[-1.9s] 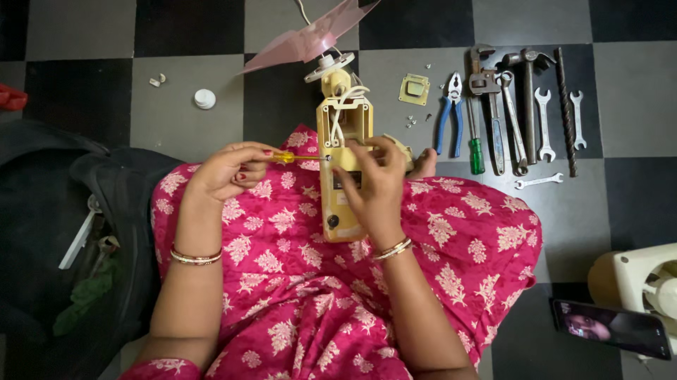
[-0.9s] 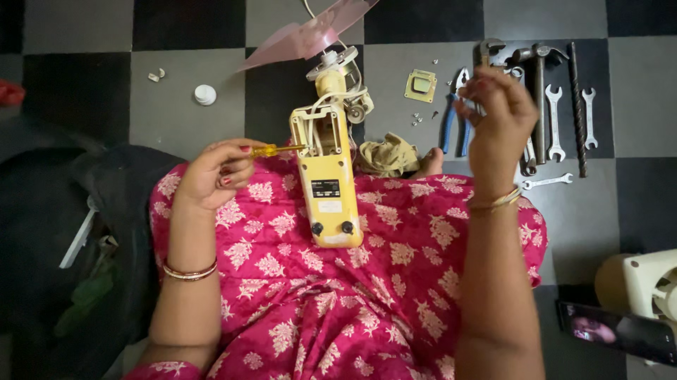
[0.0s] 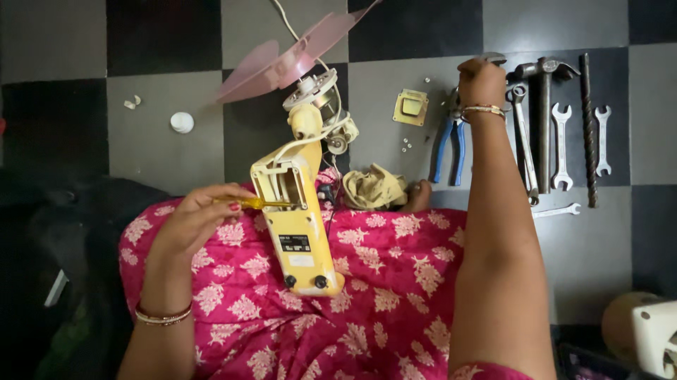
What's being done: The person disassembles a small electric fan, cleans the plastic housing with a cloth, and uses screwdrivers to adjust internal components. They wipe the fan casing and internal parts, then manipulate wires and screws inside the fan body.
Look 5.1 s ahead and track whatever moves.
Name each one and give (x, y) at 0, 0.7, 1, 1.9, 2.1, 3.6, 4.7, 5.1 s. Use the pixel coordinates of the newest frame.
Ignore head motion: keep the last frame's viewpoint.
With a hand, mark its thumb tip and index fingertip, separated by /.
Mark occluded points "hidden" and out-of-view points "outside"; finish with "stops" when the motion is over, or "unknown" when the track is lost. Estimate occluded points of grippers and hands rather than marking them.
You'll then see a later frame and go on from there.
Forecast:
yellow-handled screwdriver: (261, 203) (266, 213) (282, 209) (300, 203) (304, 203) hidden (306, 222) (313, 213)
green-handled screwdriver: (485, 171) (485, 171) (485, 171) (486, 164) (502, 128) (465, 10) hidden hidden
yellow fan with pink blades: (305, 135) (309, 132) (313, 131) (311, 140) (311, 136) (331, 110) (330, 109) (335, 119)
yellow plastic housing cover: (293, 232) (300, 228) (305, 231) (301, 237) (303, 234) (314, 200) (323, 204) (332, 209)
small silver screw: (427, 10) (427, 10) (427, 10) (427, 10) (427, 10) (427, 10) (463, 33) (483, 46)
left hand: (233, 206)/(244, 194) (261, 215)/(268, 206) (281, 212)/(287, 198) (283, 213)/(291, 198) (289, 210)/(298, 196) (276, 214)/(285, 223) (285, 216)/(298, 211) (294, 209)/(307, 204)
right hand: (466, 68)/(461, 66) (399, 64)/(394, 61) (298, 230)/(280, 211) (489, 174)/(505, 179) (516, 128)/(521, 140) (493, 12)/(490, 12) outside (479, 62)/(470, 56)

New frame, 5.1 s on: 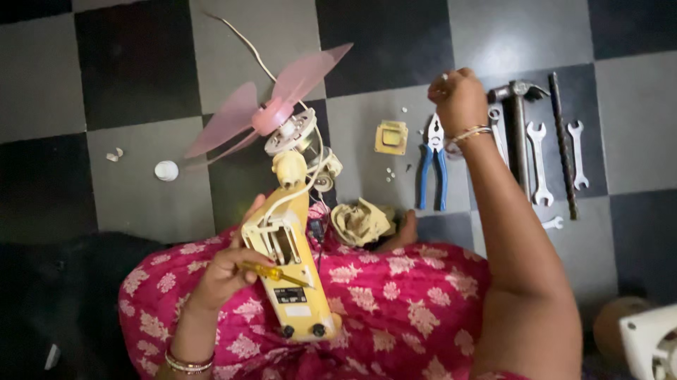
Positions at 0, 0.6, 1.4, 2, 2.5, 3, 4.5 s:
yellow-handled screwdriver: (277, 274) (279, 277) (281, 269) (289, 259) (248, 321) outside outside
green-handled screwdriver: hidden (483, 143) (500, 163) (520, 186) stops
yellow fan with pink blades: (290, 183) (290, 188) (303, 203) (285, 204) (261, 216) (264, 226) (292, 191)
yellow plastic housing cover: (288, 283) (289, 288) (292, 284) (285, 266) (274, 285) (287, 268) (386, 291)
small silver screw: (444, 77) (437, 93) (427, 116) stops
left hand: (257, 275)/(271, 265) (260, 277)/(272, 266) (260, 268)/(275, 259) (269, 250)/(281, 242) (261, 262)/(270, 260) (247, 246)/(280, 224) (305, 222)/(331, 220)
right hand: (442, 92)/(432, 87) (435, 111)/(431, 108) (508, 133)/(524, 125) (378, 195)/(376, 183) (289, 300)/(271, 292) (350, 283)/(346, 283) (348, 362)/(396, 356)

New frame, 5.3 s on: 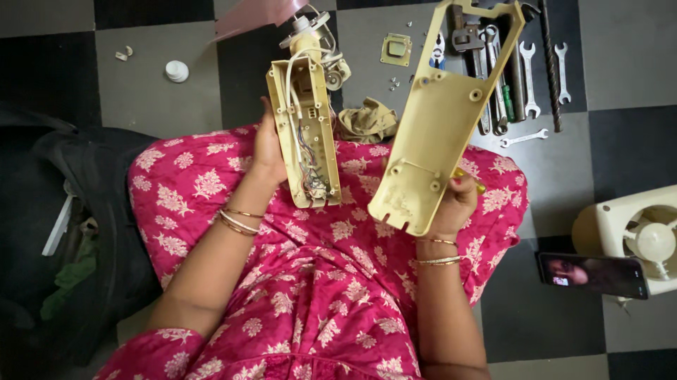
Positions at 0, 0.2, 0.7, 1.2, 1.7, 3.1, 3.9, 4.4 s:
yellow-handled screwdriver: (465, 179) (470, 177) (458, 182) (357, 140) (482, 49) (467, 83) stops
yellow plastic housing cover: (442, 121) (446, 117) (422, 128) (291, 125) (288, 126) (286, 124) (274, 106) (287, 131)
crumpled beige cloth: (366, 121) (366, 121) (366, 121) (366, 121) (366, 121) hidden (266, 125) (330, 93)
left hand: (264, 97)/(316, 101) (261, 94)/(309, 93) (242, 97)/(253, 85) (244, 101)/(312, 87) (227, 96)/(307, 88) (228, 98)/(310, 91) (210, 102)/(302, 89) (228, 108)/(304, 91)
right hand: (455, 180)/(436, 150) (463, 175)/(450, 151) (454, 158)/(429, 145) (346, 126)/(343, 118) (496, 46)/(493, 45) (338, 136)/(342, 135) (278, 173)/(263, 129) (335, 128)/(324, 98)

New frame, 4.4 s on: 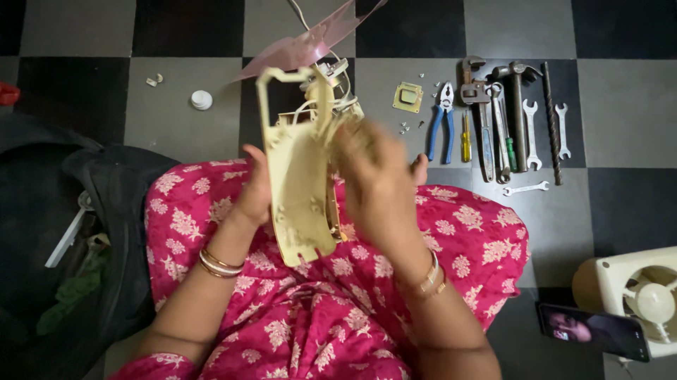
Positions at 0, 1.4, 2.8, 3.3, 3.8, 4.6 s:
yellow plastic housing cover: (297, 167) (322, 187) (310, 209) (306, 183) (285, 161) (299, 169)
crumpled beige cloth: (338, 135) (376, 129) (338, 150) (329, 182) (298, 147) (304, 168)
left hand: (246, 143)/(315, 132) (303, 166)/(337, 163) (305, 176)/(328, 180) (272, 153)/(329, 152) (241, 140)/(304, 132) (256, 146)/(308, 132)
right hand: (343, 167)/(336, 140) (358, 151)/(360, 128) (319, 180)/(319, 168) (327, 189)/(328, 168) (282, 196)/(288, 158) (314, 187)/(314, 152)

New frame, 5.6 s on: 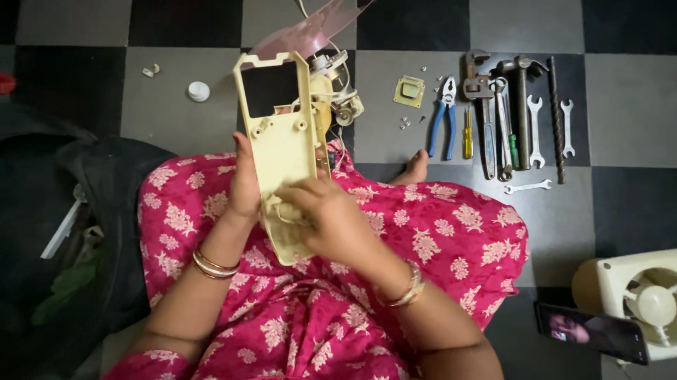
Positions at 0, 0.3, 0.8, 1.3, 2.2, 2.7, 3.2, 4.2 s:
yellow plastic housing cover: (284, 158) (298, 159) (272, 132) (247, 128) (261, 137) (265, 135) (271, 139) (270, 142)
crumpled beige cloth: (289, 210) (296, 157) (292, 189) (277, 198) (310, 208) (322, 175) (317, 253) (314, 223)
left hand: (230, 132)/(288, 110) (255, 133)/(299, 111) (222, 123)/(265, 85) (198, 125)/(241, 80) (213, 136)/(249, 91) (213, 131)/(253, 91) (221, 139)/(265, 96) (219, 130)/(267, 94)
right hand: (292, 232)/(283, 197) (317, 174)/(304, 146) (291, 219)/(281, 194) (282, 216)/(271, 197) (314, 210)/(296, 202) (311, 197)/(303, 165) (311, 243)/(290, 227) (311, 234)/(318, 218)

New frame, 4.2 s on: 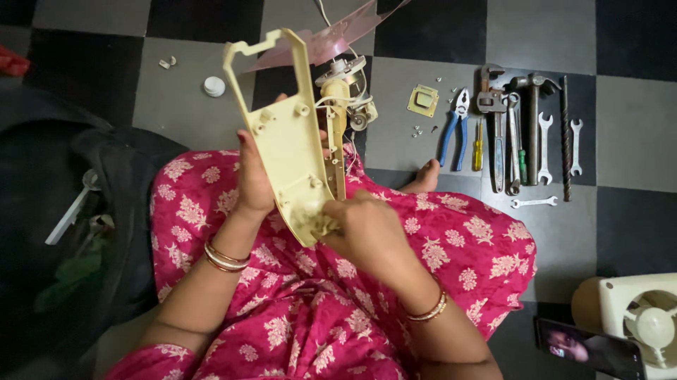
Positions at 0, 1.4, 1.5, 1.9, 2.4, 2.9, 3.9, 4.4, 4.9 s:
yellow plastic housing cover: (288, 142) (338, 188) (339, 188) (324, 197) (322, 213) (287, 197) (308, 210) (304, 207) (301, 204)
crumpled beige cloth: (326, 225) (395, 137) (399, 144) (367, 153) (354, 169) (305, 194) (370, 161) (370, 155) (349, 161)
left hand: (240, 129)/(287, 95) (316, 180)/(309, 136) (328, 208)/(290, 133) (312, 168)/(321, 126) (285, 181)/(345, 185) (246, 151)/(329, 145) (320, 216)/(350, 184) (316, 203)/(349, 183) (263, 147)/(332, 141)
right hand: (322, 236)/(330, 220) (390, 145)/(409, 129) (395, 145)/(403, 126) (393, 162)/(376, 151) (354, 179)/(365, 140) (280, 233)/(269, 209) (350, 168)/(340, 157) (359, 182)/(345, 166) (363, 184)/(345, 146)

